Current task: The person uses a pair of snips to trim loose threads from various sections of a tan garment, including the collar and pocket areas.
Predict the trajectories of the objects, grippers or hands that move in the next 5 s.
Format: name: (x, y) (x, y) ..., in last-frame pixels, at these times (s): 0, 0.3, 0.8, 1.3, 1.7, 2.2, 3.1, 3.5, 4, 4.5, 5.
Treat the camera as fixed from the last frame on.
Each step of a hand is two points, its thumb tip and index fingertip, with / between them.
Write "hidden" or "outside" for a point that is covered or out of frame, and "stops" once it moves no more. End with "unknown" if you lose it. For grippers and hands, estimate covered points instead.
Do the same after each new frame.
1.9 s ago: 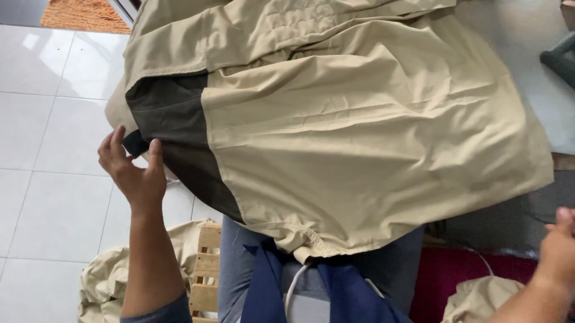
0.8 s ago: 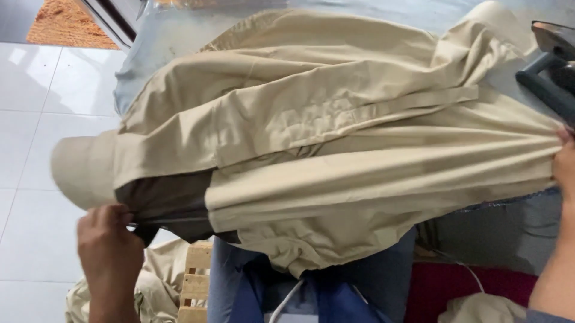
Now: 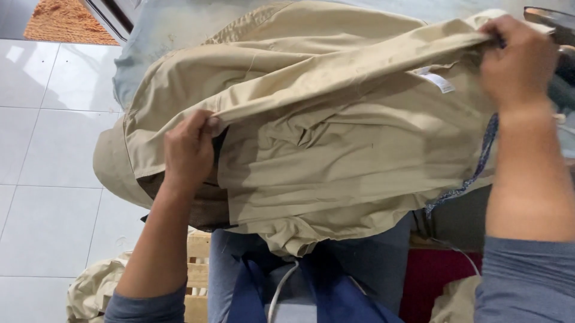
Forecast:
tan shirt with dark mesh panel: (314, 130) (329, 133) (324, 135) (336, 130) (328, 133) (328, 130) (334, 119) (336, 121) (333, 118) (336, 118) (336, 122)
dark thread snips: (496, 39) (501, 85) (509, 157) (539, 135) (427, 147) (388, 138) (375, 145) (375, 144) (376, 142) stops
left hand: (209, 121)/(213, 123) (185, 109)/(181, 122) (188, 133)/(190, 140) (178, 128)/(182, 139) (326, 166)/(317, 142) (306, 133)/(309, 139) (311, 158)/(315, 149) (297, 141)/(297, 147) (53, 122)/(44, 124) (57, 107)/(36, 102) (254, 134)/(256, 109)
right hand: (494, 49)/(482, 32) (527, 59)/(554, 60) (493, 146)/(524, 149) (554, 147)/(556, 143) (406, 139)/(406, 126) (370, 134)/(379, 120) (357, 140)/(364, 133) (358, 137)/(363, 132) (360, 136)/(365, 133) (362, 136)/(366, 132) (360, 133)/(368, 128)

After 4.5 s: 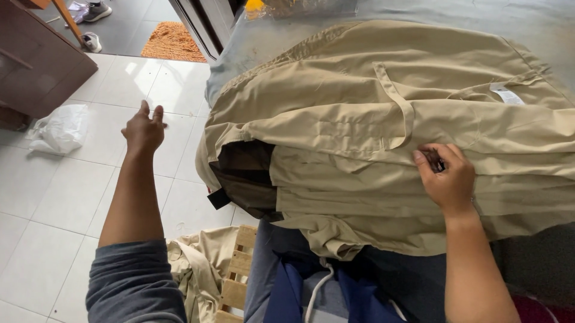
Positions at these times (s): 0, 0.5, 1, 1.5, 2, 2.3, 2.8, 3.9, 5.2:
dark thread snips: (435, 161) (435, 158) (437, 159) (436, 160) (438, 162) (495, 149) (503, 194) (359, 164) outside
left hand: (158, 107)/(145, 102) (310, 139)/(314, 117) (375, 125)/(375, 120) (382, 117)/(377, 102) (351, 93)/(352, 99) (322, 128)/(318, 136) (364, 207)/(366, 204) (154, 158)/(154, 157) (292, 158)/(289, 155)
right hand: (417, 154)/(422, 151) (415, 150)/(424, 146) (417, 148)/(424, 145) (417, 149)/(423, 146) (418, 150)/(423, 147) (465, 134)/(495, 131) (470, 178)/(469, 188) (367, 168)/(360, 158) (566, 264)/(572, 267)

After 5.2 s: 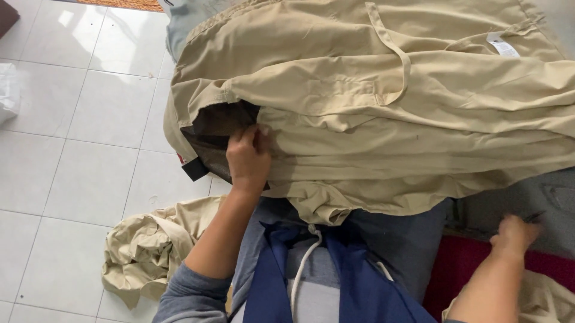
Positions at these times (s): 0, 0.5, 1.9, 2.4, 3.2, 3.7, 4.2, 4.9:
tan shirt with dark mesh panel: (373, 108) (373, 109) (365, 115) (352, 105) (343, 108) (348, 108) stops
dark thread snips: (532, 217) (523, 219) (333, 191) (272, 140) (300, 169) (297, 171) (277, 137) (299, 161)
left hand: (264, 133)/(261, 130) (260, 140)/(261, 141) (267, 151)/(266, 150) (245, 155)/(244, 158) (266, 151)/(261, 146) (267, 147)/(270, 147) (263, 152)/(267, 155) (256, 155)/(261, 162)
right hand: (516, 219)/(519, 221) (492, 204)/(511, 202) (322, 192)/(324, 181) (281, 132)/(276, 128) (278, 156)/(281, 155) (275, 160)/(280, 158) (279, 149)/(281, 125) (297, 171)/(298, 149)

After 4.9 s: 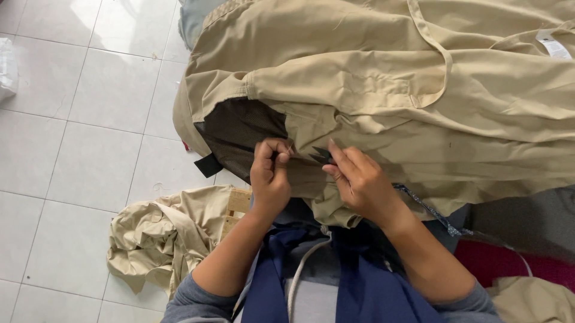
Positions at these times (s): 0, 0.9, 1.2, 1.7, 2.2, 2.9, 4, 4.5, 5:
tan shirt with dark mesh panel: (382, 108) (384, 110) (384, 111) (384, 111) (384, 111) (397, 115) (415, 107) (425, 107) (431, 95)
dark thread snips: (326, 157) (304, 158) (306, 159) outside outside outside (456, 193) (451, 200) (452, 196)
left hand: (282, 150)/(287, 157) (285, 151)/(288, 162) (281, 152)/(285, 162) (117, 148)/(119, 148) (213, 94)/(164, 64) (411, 166)/(429, 147) (409, 162)/(409, 154) (405, 170)/(430, 181) (398, 167)/(426, 178)
right hand: (324, 168)/(327, 144) (305, 165)/(306, 148) (308, 166)/(308, 149) outside outside outside (444, 193)/(463, 168) (441, 199)/(451, 189) (446, 197)/(453, 189)

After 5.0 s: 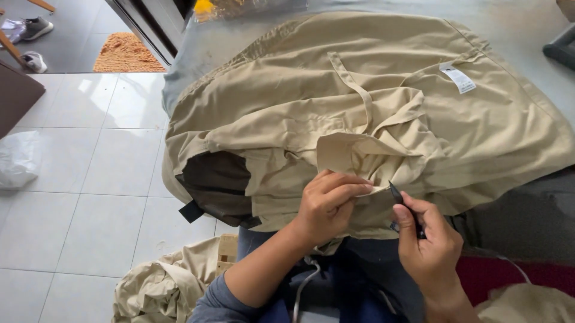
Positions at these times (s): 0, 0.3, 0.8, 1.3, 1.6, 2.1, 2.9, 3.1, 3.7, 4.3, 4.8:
tan shirt with dark mesh panel: (355, 126) (350, 136) (355, 138) (357, 134) (358, 134) (360, 135) (361, 136) (363, 137) stops
dark thread snips: (404, 206) (437, 210) (392, 210) (397, 214) (403, 216) (412, 216) (409, 226) (397, 223) (392, 222) (394, 222) (397, 222)
left hand: (348, 187)/(370, 192) (353, 180)/(357, 176) (359, 184)/(365, 181) (359, 187)/(368, 189) (358, 187)/(369, 192) (352, 189)/(374, 195) (354, 188)/(369, 196) (357, 190)/(368, 201) (358, 192)/(363, 207) (355, 210)/(371, 212) (353, 199)/(370, 209)
right hand: (399, 208)/(405, 200) (434, 206)/(434, 199) (385, 210)/(393, 201) (388, 215)/(397, 205) (397, 213)/(401, 208) (408, 215)/(411, 206) (396, 225)/(409, 213) (390, 225)/(397, 213) stops

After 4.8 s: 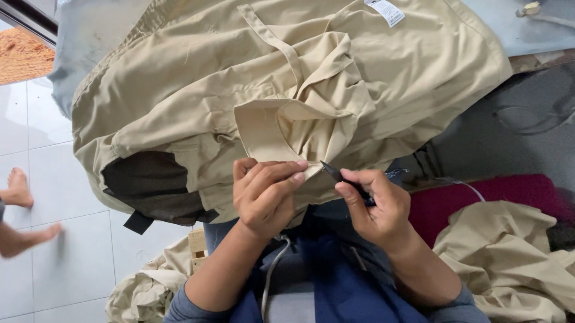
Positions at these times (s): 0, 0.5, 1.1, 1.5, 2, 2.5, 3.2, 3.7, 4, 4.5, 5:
dark thread snips: (346, 181) (347, 180) (351, 182) (347, 186) (357, 189) (364, 188) (379, 187) (346, 204) (378, 192) (332, 113) (324, 131)
left hand: (289, 173)/(310, 179) (298, 164)/(300, 176) (299, 162)/(299, 171) (292, 172)/(311, 179) (301, 182)/(311, 189) (292, 166)/(303, 176) (305, 185)/(302, 201) (289, 210)/(303, 215) (290, 202)/(302, 203) (321, 212)/(305, 193) (307, 151)/(280, 131)
right hand: (341, 183)/(346, 173) (342, 178)/(347, 167) (346, 183)/(349, 173) (342, 187)/(346, 178) (352, 190)/(353, 181) (354, 189)/(357, 178) (378, 190)/(376, 181) (342, 210)/(346, 196) (373, 192)/(372, 182) (306, 117)/(315, 111) (300, 131)/(308, 126)

